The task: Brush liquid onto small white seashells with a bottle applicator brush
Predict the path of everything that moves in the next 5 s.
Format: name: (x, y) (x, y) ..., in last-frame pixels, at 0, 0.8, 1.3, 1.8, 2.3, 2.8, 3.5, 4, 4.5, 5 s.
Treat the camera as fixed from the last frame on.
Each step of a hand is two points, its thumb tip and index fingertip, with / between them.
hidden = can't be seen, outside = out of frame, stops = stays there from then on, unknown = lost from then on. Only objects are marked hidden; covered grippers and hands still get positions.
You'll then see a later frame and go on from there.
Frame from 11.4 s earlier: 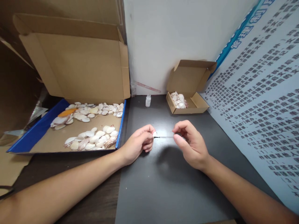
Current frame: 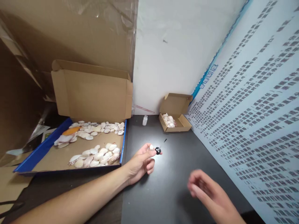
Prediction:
black-capped applicator brush: (160, 149) (165, 137) (165, 147) (165, 154) (167, 153) (165, 150) (169, 145) stops
left hand: (159, 151)/(151, 151) (152, 147)/(151, 148) (151, 146)/(150, 149) (152, 146)/(150, 148) (154, 149)/(150, 149) (156, 149)/(151, 150) stops

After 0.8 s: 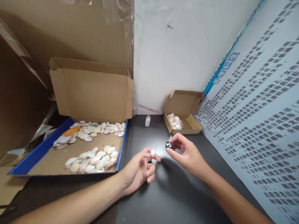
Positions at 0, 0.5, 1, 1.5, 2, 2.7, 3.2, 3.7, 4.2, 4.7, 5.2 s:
small white seashell: (152, 152) (153, 152) (154, 151) (156, 154) (156, 155) (156, 155) (157, 157) (157, 157) (157, 157) (157, 158) (158, 160)
black-capped applicator brush: (169, 142) (169, 154) (169, 163) (171, 162) (169, 158) (173, 152) (173, 154) (175, 154) (172, 153) (172, 158) (176, 154)
left hand: (154, 154)/(153, 155) (153, 153)/(151, 155) (154, 152)/(151, 155) (155, 156)/(151, 156) (157, 157)/(152, 157) (157, 159)/(153, 158) (157, 161)/(154, 159) (156, 158)/(155, 159) (157, 159)/(155, 159) (157, 159)/(155, 159) (160, 161)/(156, 162)
right hand: (167, 150)/(171, 148) (171, 159)/(172, 162) (171, 166)/(177, 171) (171, 165)/(173, 171) (170, 158)/(175, 166) (173, 152)/(181, 163) (172, 154)/(182, 164) (175, 152)/(181, 163) (172, 154)/(181, 163) (172, 154)/(181, 165) (175, 153)/(183, 164)

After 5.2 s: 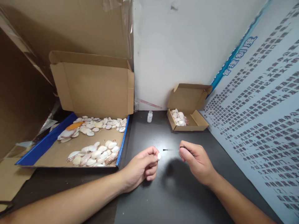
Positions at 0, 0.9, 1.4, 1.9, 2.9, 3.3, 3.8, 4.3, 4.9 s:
black-capped applicator brush: (178, 150) (176, 152) (175, 152) (175, 153) (175, 154) (174, 154) (174, 156) (176, 150) (174, 153)
left hand: (161, 157)/(157, 158) (161, 157)/(157, 159) (161, 157)/(157, 158) (160, 158)/(156, 159) (161, 157)/(157, 159) (161, 157)/(157, 159) (160, 156)/(156, 157) (156, 152)/(155, 153) (157, 154)/(156, 156)
right hand: (177, 149)/(186, 161) (175, 152)/(185, 163) (173, 152)/(185, 162) (174, 152)/(183, 163) (175, 152)/(183, 164) (173, 154)/(184, 164) (174, 154)/(183, 165) (177, 148)/(184, 161) (173, 153)/(183, 163)

